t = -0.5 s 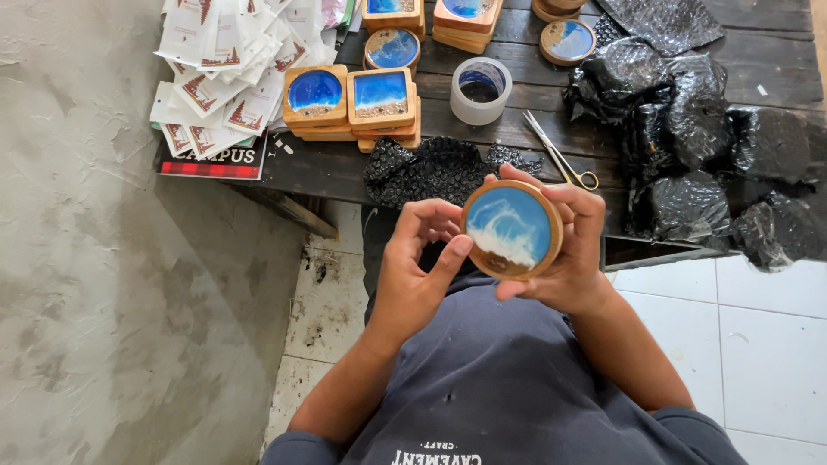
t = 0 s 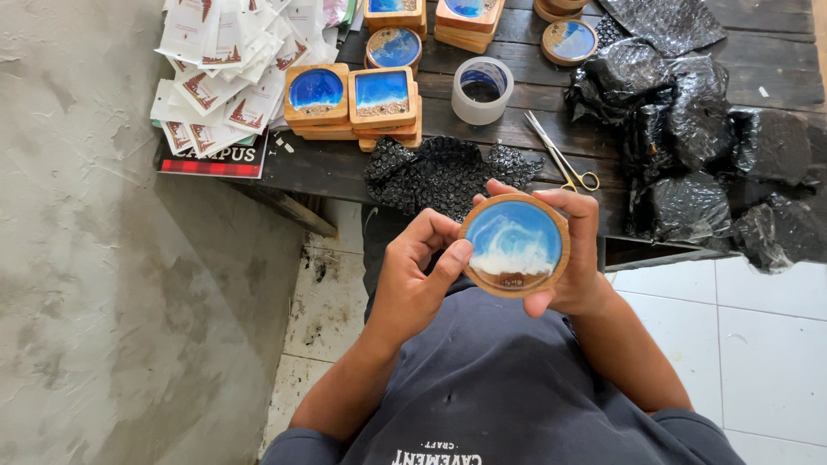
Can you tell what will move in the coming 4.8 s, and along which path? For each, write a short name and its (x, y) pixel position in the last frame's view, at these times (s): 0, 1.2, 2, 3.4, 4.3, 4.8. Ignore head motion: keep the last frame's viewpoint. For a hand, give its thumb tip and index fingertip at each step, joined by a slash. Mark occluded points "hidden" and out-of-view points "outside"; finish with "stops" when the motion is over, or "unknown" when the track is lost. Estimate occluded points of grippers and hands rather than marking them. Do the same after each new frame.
round wooden coaster with blue ocean resin: (514, 245) (508, 251) (506, 257) (495, 251) (487, 249) (485, 240)
left hand: (467, 242)/(468, 241) (454, 242)/(463, 265) (455, 247)/(462, 267) (461, 257)/(452, 276) (441, 232)/(450, 260) (436, 231)/(442, 239)
right hand: (531, 322)/(540, 195) (545, 319)/(523, 204) (544, 323)/(522, 209) (508, 271)/(509, 197) (539, 246)/(510, 197) (534, 243)/(519, 193)

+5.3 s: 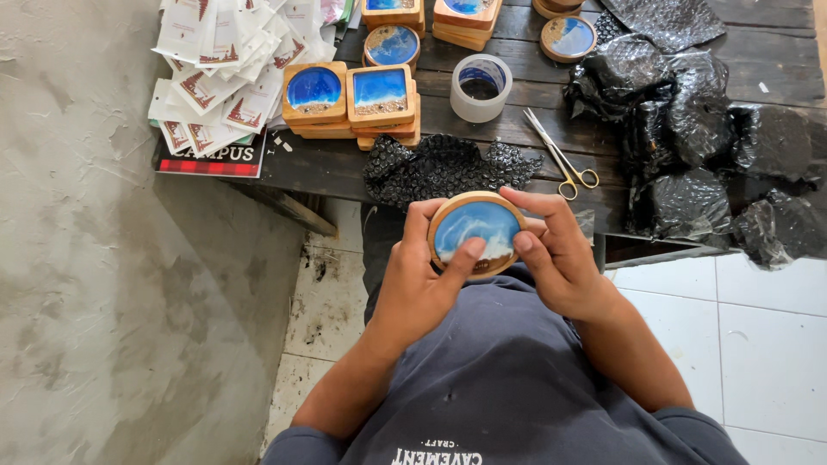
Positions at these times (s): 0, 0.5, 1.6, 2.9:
left hand: (477, 241)/(454, 209) (449, 227)/(462, 207) (478, 253)/(465, 213) (471, 233)/(493, 254)
right hand: (523, 238)/(509, 190) (528, 235)/(511, 187) (529, 241)/(513, 196) (496, 243)/(496, 207)

